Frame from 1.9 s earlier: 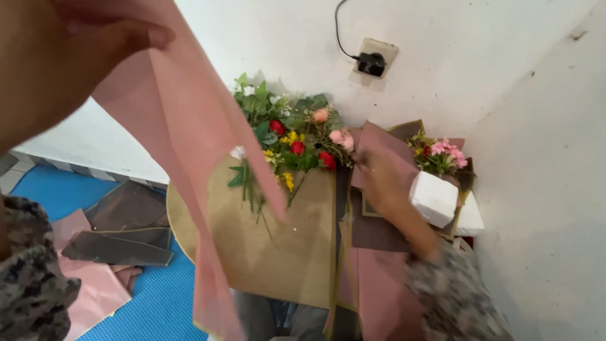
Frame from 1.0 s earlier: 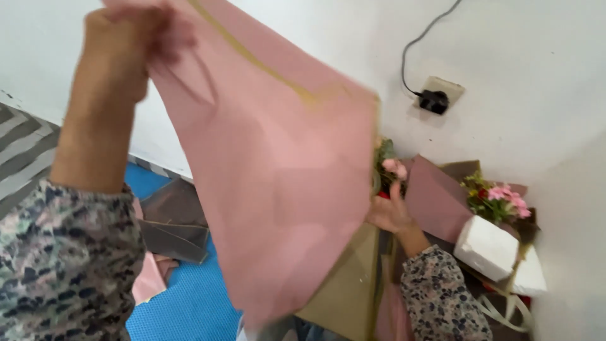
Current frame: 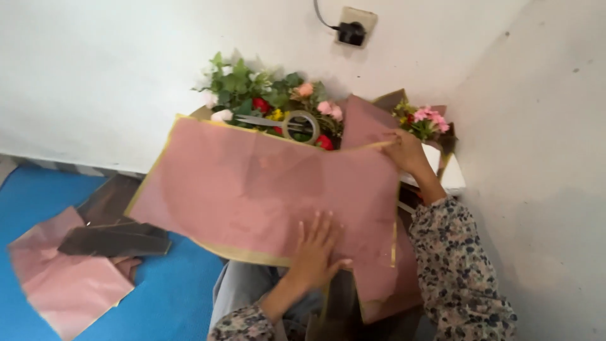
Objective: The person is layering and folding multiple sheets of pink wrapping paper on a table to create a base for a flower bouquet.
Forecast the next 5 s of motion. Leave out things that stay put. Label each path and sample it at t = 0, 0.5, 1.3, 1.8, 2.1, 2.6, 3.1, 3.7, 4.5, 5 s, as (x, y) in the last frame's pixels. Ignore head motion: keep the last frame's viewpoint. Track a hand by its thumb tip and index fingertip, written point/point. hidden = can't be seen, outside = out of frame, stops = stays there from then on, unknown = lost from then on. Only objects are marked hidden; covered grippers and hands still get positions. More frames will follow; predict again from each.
pink wrapping paper sheet with gold border: (270, 192) (262, 198) (261, 198) (261, 196) (260, 199) (259, 201) (261, 200) (253, 193) stops
left hand: (350, 261)/(341, 222) (352, 262)/(341, 225) (354, 263)/(339, 226) (353, 263)/(339, 225) (353, 262)/(342, 227) (364, 241)/(363, 245) (364, 231)/(359, 222) (357, 201)/(350, 199) (350, 198)/(346, 193) (349, 200)/(346, 197)
right hand: (382, 146)/(384, 135) (379, 220)/(385, 228) (386, 231)/(384, 229) (383, 249)/(380, 250) (386, 244)/(380, 248) (383, 239)/(406, 227) (375, 238)/(377, 234) (359, 207)/(360, 206) (352, 200)/(354, 199) (355, 202)/(355, 202)

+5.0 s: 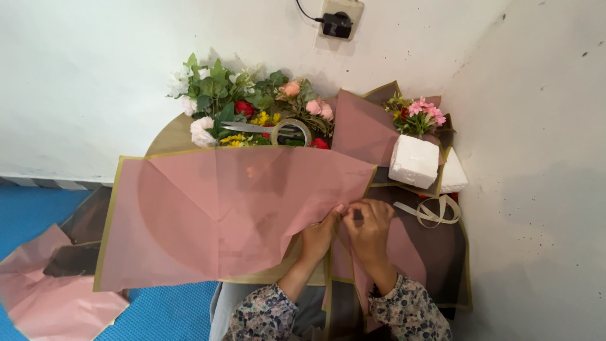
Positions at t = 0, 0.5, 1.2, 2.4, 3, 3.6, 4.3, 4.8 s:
pink wrapping paper sheet with gold border: (237, 212) (232, 212) (226, 212) (227, 214) (221, 212) (234, 215) stops
left hand: (345, 208)/(340, 204) (331, 199)/(320, 191) (336, 201)/(324, 193) (332, 204)/(330, 200) (312, 198)/(310, 196) (376, 243)/(376, 229) (341, 233)/(352, 224) (350, 244)/(353, 221)
right hand: (351, 210)/(351, 211) (378, 210)/(381, 209) (347, 206)/(342, 206) (341, 209)/(343, 211) (390, 210)/(384, 211) (388, 230)/(390, 231) (349, 230)/(351, 220) (351, 231)/(349, 223)

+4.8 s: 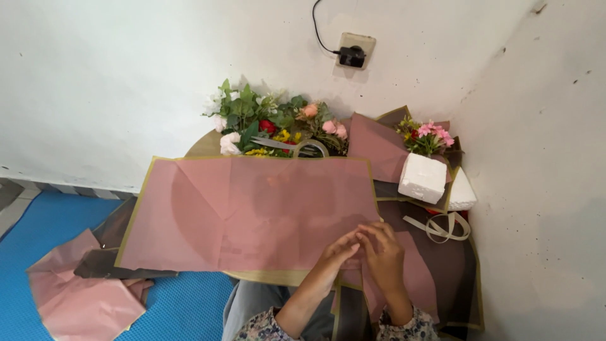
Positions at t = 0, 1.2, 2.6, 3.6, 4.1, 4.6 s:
pink wrapping paper sheet with gold border: (256, 214) (256, 214) (256, 217) (245, 231) (245, 228) (239, 224)
left hand: (359, 245)/(363, 227) (349, 239)/(348, 239) (355, 273)/(337, 237) (331, 256)/(335, 250) (291, 270)/(285, 251) (241, 255)/(220, 235)
right hand: (360, 234)/(359, 227) (352, 248)/(351, 239) (373, 224)/(391, 236) (342, 218)/(328, 199) (290, 205)/(293, 178) (289, 212)/(295, 189)

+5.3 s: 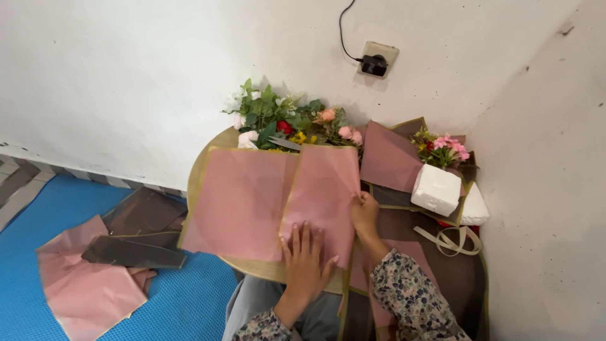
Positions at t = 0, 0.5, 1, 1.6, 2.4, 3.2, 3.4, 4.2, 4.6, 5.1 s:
pink wrapping paper sheet with gold border: (279, 204) (300, 215) (300, 215) (299, 217) (298, 216) (303, 216) (303, 216) (320, 224) (305, 222) (303, 222)
left hand: (337, 256)/(321, 228) (299, 237)/(277, 210) (307, 242)/(290, 219) (296, 244)/(287, 219) (299, 245)/(287, 222) (300, 244)/(287, 221) (299, 245)/(286, 221) (303, 249)/(292, 221) (326, 239)/(329, 228) (313, 230)/(300, 217)
right hand: (356, 197)/(351, 200) (378, 203)/(380, 214) (317, 228)/(318, 202) (343, 201)/(330, 185) (326, 212)/(326, 213) (365, 216)/(367, 214) (372, 214)/(375, 213) (418, 203)/(419, 198) (388, 155)/(401, 128) (389, 165)/(398, 183)

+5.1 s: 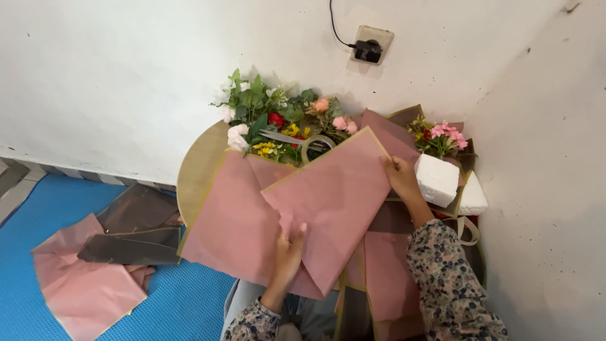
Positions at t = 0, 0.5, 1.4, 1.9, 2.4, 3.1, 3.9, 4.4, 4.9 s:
pink wrapping paper sheet with gold border: (294, 216) (291, 217) (287, 222) (315, 217) (320, 223) (323, 224) (311, 213) (289, 210) (290, 207)
left hand: (303, 224)/(291, 211) (316, 244)/(310, 216) (239, 260)/(213, 265) (312, 255)/(316, 231) (331, 268)/(320, 243) (331, 277)/(313, 226) (271, 253)/(276, 262) (248, 248)/(249, 248) (260, 234)/(252, 225)
right hand: (381, 154)/(391, 173) (371, 174)/(382, 158) (311, 240)/(308, 215) (314, 247)/(308, 223) (339, 233)/(339, 212) (358, 227)/(361, 213) (306, 264)/(321, 235) (311, 259)/(323, 237) (312, 241)/(317, 229)

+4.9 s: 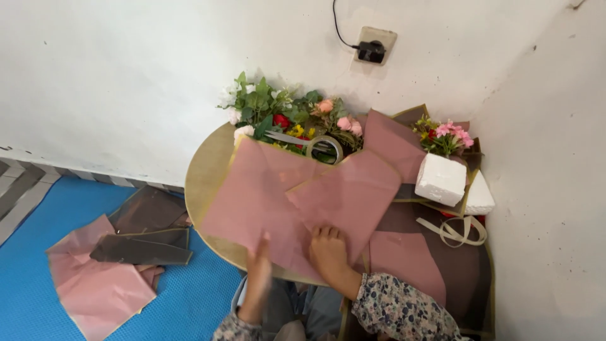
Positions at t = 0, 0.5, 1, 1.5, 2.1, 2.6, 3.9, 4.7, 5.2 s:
pink wrapping paper sheet with gold border: (295, 207) (301, 193) (331, 131) (321, 180) (299, 186) (317, 189) (334, 180) (330, 190) (327, 200)
left hand: (267, 233)/(259, 224) (282, 246)/(269, 220) (246, 191)/(240, 184) (227, 203)/(226, 203) (276, 238)/(256, 228) (392, 175)/(396, 153) (362, 108)/(353, 116) (360, 93)/(359, 98) (377, 103)/(376, 106)
right hand: (317, 241)/(322, 229) (397, 235)/(398, 235) (430, 191)/(430, 189) (398, 209)/(403, 208) (378, 215)/(397, 191) (411, 202)/(414, 203) (418, 208)/(417, 205) (401, 210)/(391, 194) (382, 186)/(394, 176)

